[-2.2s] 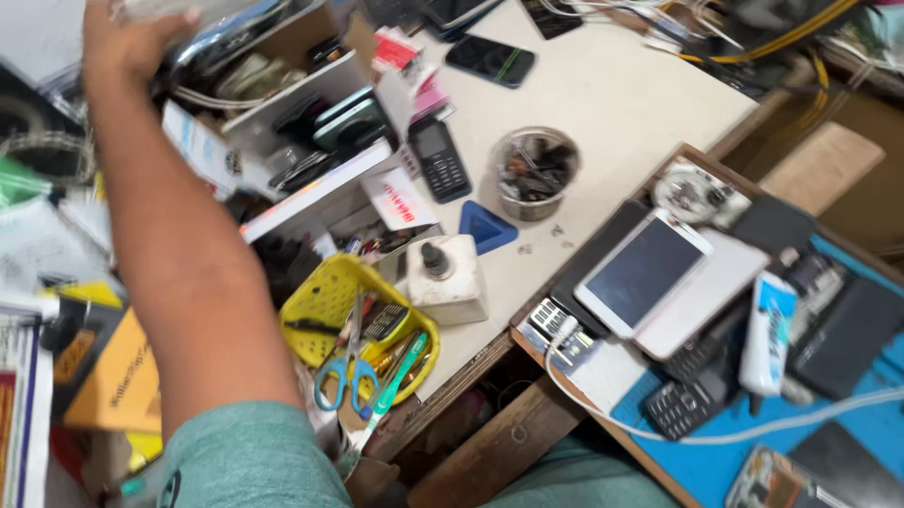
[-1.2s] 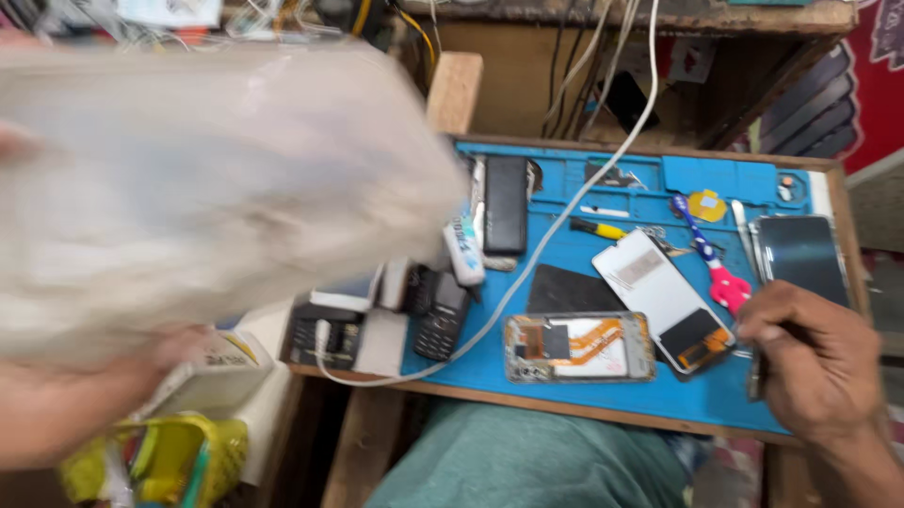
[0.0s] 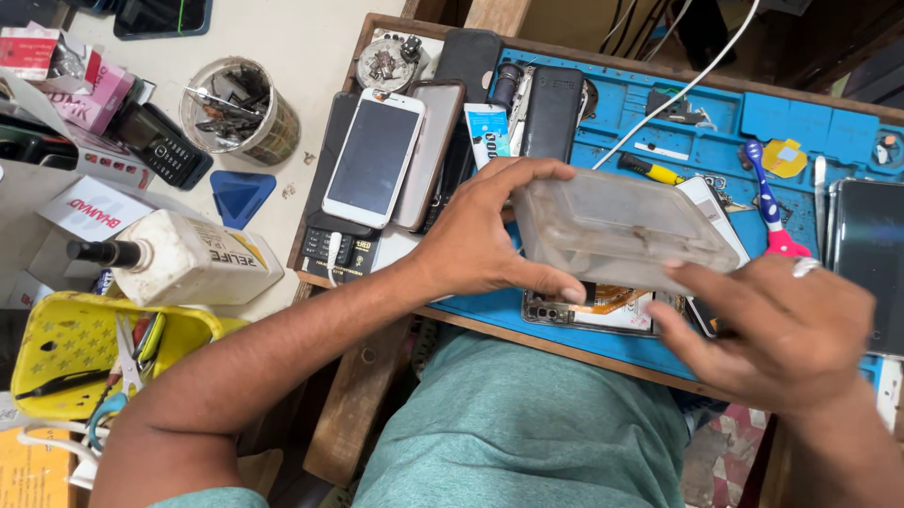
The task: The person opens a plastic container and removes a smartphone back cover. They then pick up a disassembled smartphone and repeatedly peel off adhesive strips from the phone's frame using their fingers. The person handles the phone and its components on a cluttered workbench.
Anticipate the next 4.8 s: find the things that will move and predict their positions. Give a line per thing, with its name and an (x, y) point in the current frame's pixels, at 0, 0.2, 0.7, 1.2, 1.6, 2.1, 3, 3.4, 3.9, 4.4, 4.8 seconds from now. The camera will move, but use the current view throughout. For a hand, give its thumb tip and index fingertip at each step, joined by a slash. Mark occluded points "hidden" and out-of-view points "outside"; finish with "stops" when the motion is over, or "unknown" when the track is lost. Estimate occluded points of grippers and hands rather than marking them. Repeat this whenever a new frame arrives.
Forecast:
translucent plastic container: (621, 230) (622, 233) (616, 238) (616, 232) (630, 227) (684, 207) (706, 215) (682, 218) (699, 210) (719, 209) (717, 230)
left hand: (572, 302)/(566, 174) (573, 323)/(575, 176) (567, 323)/(585, 179) (565, 312)/(571, 135) (567, 321)/(572, 147) (593, 303)/(613, 139) (594, 244)/(637, 198) (563, 224)/(651, 177) (577, 233)/(677, 170) (606, 289)/(696, 193) (626, 291)/(702, 156)
right hand: (651, 301)/(674, 264) (600, 283)/(619, 246) (667, 160)/(722, 153) (625, 251)/(623, 208) (735, 284)/outside (705, 290)/(793, 202) (740, 281)/(835, 244) (721, 292)/(899, 241) (749, 279)/(868, 231) (769, 237)/outside (775, 250)/outside

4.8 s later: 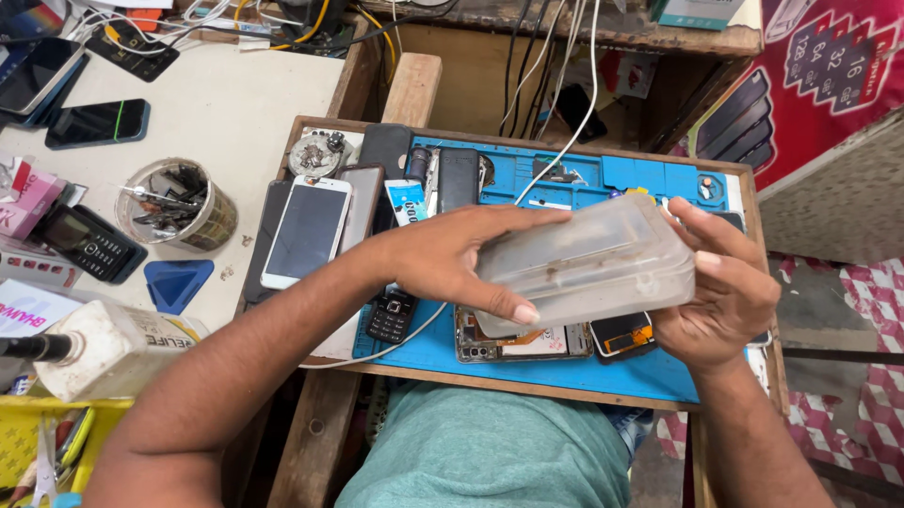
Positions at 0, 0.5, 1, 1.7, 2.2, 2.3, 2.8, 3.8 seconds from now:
translucent plastic container: (586, 265) (597, 253) (586, 261) (586, 264) (591, 246) (584, 251) (578, 250) (592, 248)
left hand: (526, 321)/(567, 212) (555, 313)/(569, 210) (551, 333)/(561, 220) (549, 382)/(577, 224) (518, 303)/(547, 231) (512, 299)/(548, 229) (483, 293)/(546, 234) (522, 278)/(535, 216)
right hand: (632, 276)/(707, 255) (628, 295)/(689, 197) (618, 300)/(663, 211) (595, 300)/(637, 207) (658, 275)/(658, 203) (672, 273)/(653, 199) (650, 330)/(652, 237) (653, 297)/(705, 237)

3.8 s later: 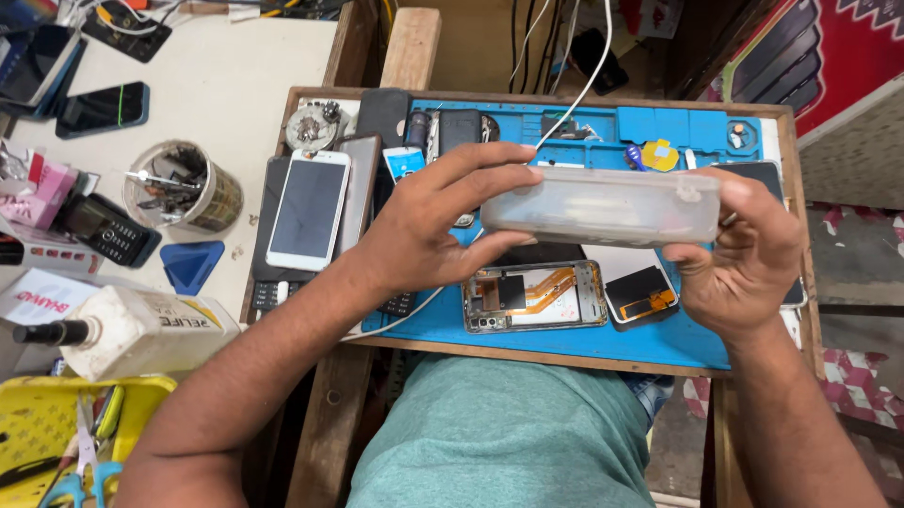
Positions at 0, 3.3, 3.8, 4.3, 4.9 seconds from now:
disassembled phone frame with orange flex cables: (534, 296) (534, 296) (517, 295) (531, 295) (614, 260)
left hand: (526, 243)/(536, 176) (636, 227)/(661, 157) (503, 352)/(516, 263) (514, 358)/(518, 283) (526, 356)/(481, 204)
right hand: (669, 257)/(729, 188) (707, 334)/(721, 322) (534, 326)/(524, 302) (576, 339)/(580, 283) (659, 338)/(648, 277)

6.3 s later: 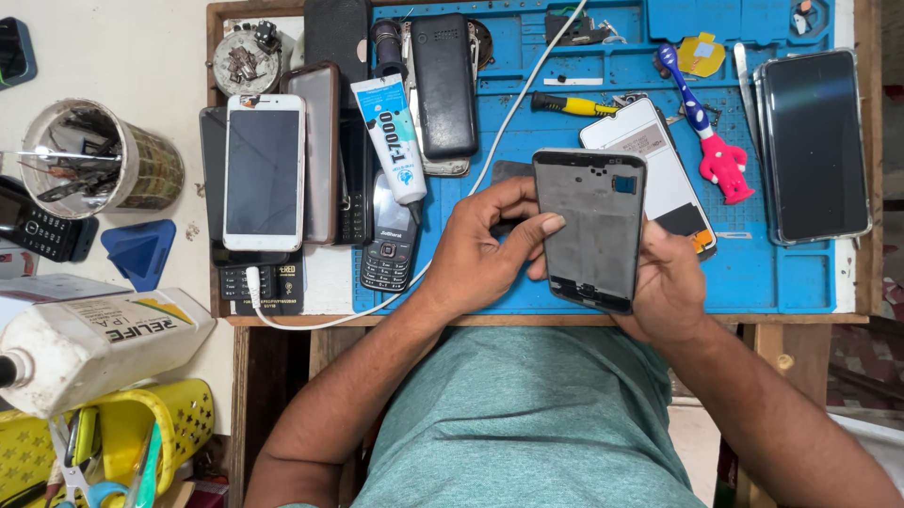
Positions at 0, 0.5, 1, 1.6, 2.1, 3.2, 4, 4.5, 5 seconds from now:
disassembled phone frame with orange flex cables: (589, 230) (597, 224) (602, 218) (604, 215) (578, 205) (583, 204) (503, 231) (505, 266) (500, 260)
left hand: (555, 223)/(567, 207) (567, 225)/(574, 200) (574, 224)/(578, 194) (579, 219)/(577, 203) (562, 195)/(565, 181) (545, 217)/(562, 135) (425, 172)/(570, 181) (462, 187)/(568, 148) (455, 187)/(537, 135)
right hand: (657, 226)/(580, 203) (665, 217)/(584, 207) (682, 204)/(602, 200) (693, 196)/(620, 195) (717, 197)/(589, 184) (646, 248)/(615, 205) (765, 263)/(748, 243) (739, 239)/(737, 233) (727, 237)/(731, 219)

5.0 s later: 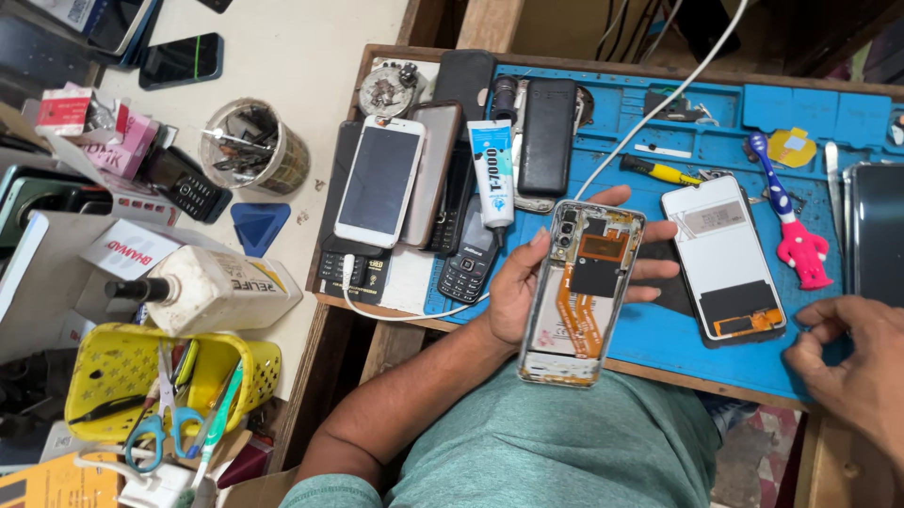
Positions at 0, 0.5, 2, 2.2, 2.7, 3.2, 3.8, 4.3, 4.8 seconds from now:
left hand: (545, 225)/(625, 195) (492, 217)/(594, 195) (522, 215)/(610, 221) (531, 216)/(612, 218) (540, 221)/(615, 222) (549, 225)/(621, 221) (551, 231)/(626, 222) stops
right hand: (798, 333)/(806, 316) (825, 334)/(839, 328) (580, 233)/(597, 240) (591, 224)/(609, 235) (600, 230)/(616, 243) (601, 230)/(619, 246) (610, 228)/(631, 249) stops

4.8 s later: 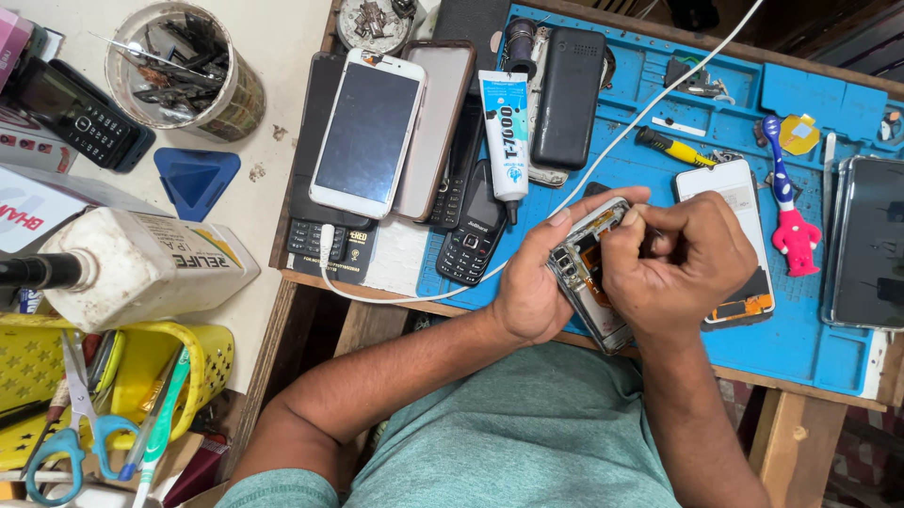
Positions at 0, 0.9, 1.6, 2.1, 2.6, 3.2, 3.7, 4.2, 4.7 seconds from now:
disassembled phone frame with orange flex cables: (590, 274) (592, 275) (594, 276) (597, 265) (632, 308) (636, 247) (624, 230) (622, 226) (633, 228)
left hand: (563, 209)/(637, 202) (566, 214)/(638, 208) (565, 216)/(636, 209) (540, 215)/(600, 202) (618, 262)/(676, 298) (594, 226)/(641, 257) (588, 222)/(623, 264) (592, 214)/(627, 261) (591, 226)/(642, 216)
right hand: (631, 211)/(646, 231) (627, 211)/(644, 232) (636, 213)/(650, 235) (683, 267)/(690, 266) (734, 251)/(746, 248) (577, 283)/(583, 279) (581, 276)/(590, 273) (578, 280)/(588, 279) (645, 261)/(652, 262)

